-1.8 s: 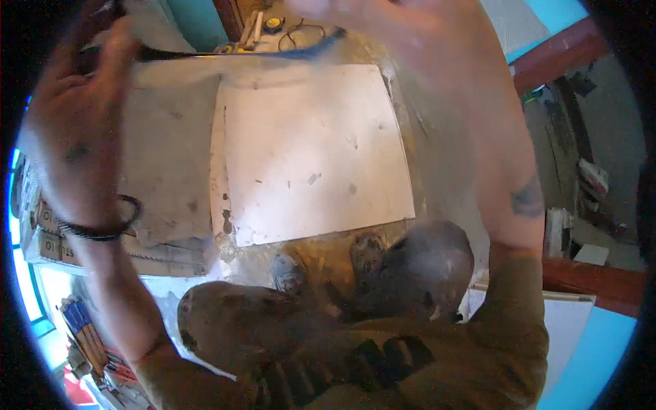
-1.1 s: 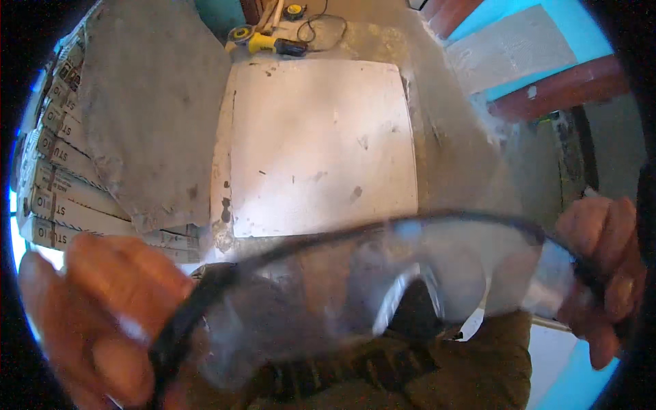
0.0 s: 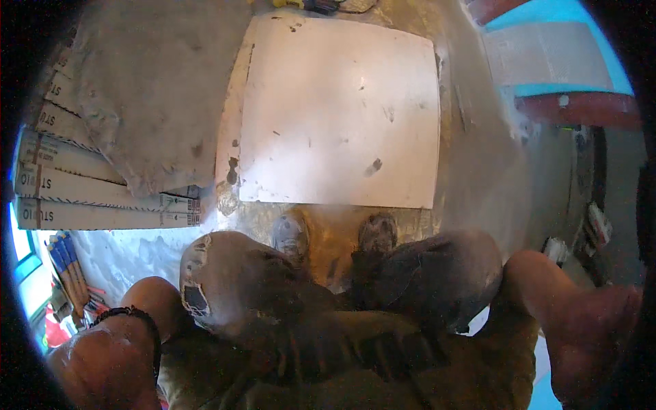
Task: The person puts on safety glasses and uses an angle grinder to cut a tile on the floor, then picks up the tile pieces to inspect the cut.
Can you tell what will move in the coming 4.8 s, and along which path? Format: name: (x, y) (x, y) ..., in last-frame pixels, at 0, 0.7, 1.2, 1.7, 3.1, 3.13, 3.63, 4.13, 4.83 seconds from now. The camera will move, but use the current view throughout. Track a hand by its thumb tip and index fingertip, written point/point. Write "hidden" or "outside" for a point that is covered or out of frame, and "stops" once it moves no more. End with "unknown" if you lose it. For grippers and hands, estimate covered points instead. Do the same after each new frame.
yellow angle grinder: (302, 4) outside outside (390, 60) (473, 146) (473, 145) (462, 140) (450, 108) (410, 51)
left hand: outside/(88, 343) (177, 303)/(178, 294) (162, 314)/(168, 291) (405, 80)/(397, 66) (482, 139)/(470, 137) (481, 141)/(467, 138) (472, 144)/(463, 136) (369, 69)/(359, 77) (414, 58)/(412, 59)
right hand: (581, 214)/(581, 179) (320, 4)/outside (313, 19)/(322, 12) (381, 120)/(387, 85) (446, 165)/(454, 159) (446, 164)/(453, 158) (437, 162)/(445, 158) (428, 124)/(442, 116) (401, 73)/(413, 73)

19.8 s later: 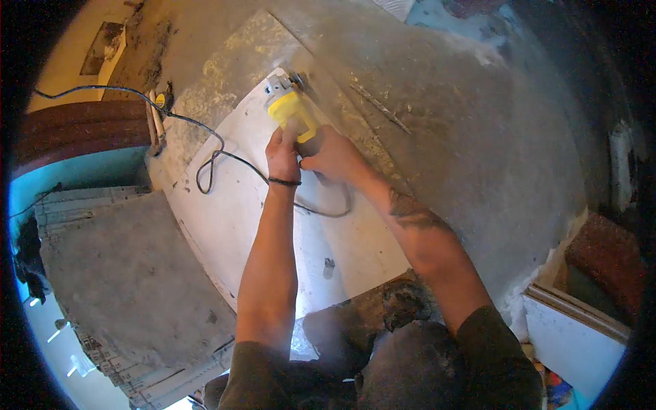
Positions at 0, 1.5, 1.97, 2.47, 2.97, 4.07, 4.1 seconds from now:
yellow angle grinder: (292, 114) (295, 115) (292, 116) (295, 117) (296, 117) (293, 143) (299, 139)
left hand: (290, 120)/(297, 119) (293, 122)/(299, 121) (292, 123)/(300, 121) (295, 125)/(302, 123) (296, 125)/(302, 124) (267, 170)/(286, 173) (269, 164)/(287, 166)
right hand: (307, 164)/(321, 136) (309, 165)/(322, 136) (308, 168)/(323, 141) (312, 169)/(324, 144) (313, 168)/(324, 142) (311, 214)/(328, 173) (314, 207)/(330, 167)

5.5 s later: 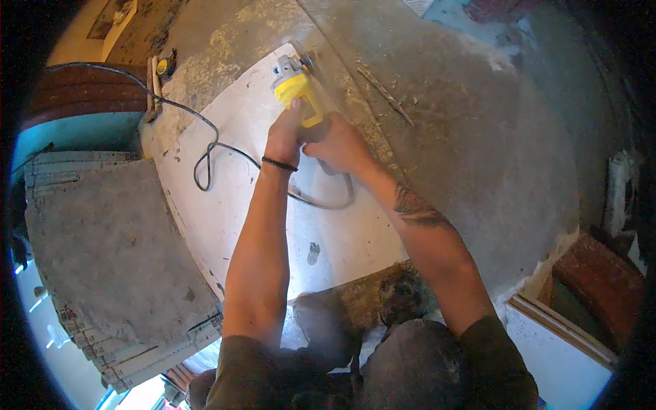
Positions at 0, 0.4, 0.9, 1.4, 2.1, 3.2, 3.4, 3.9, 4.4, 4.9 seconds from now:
left hand: (293, 100)/(309, 100) (293, 100)/(309, 101) (293, 100)/(308, 103) (294, 100)/(307, 102) (295, 101)/(308, 104) (297, 103)/(309, 106) (296, 104)/(309, 108) (298, 104)/(308, 107) (299, 105)/(311, 109) (298, 107)/(310, 114)

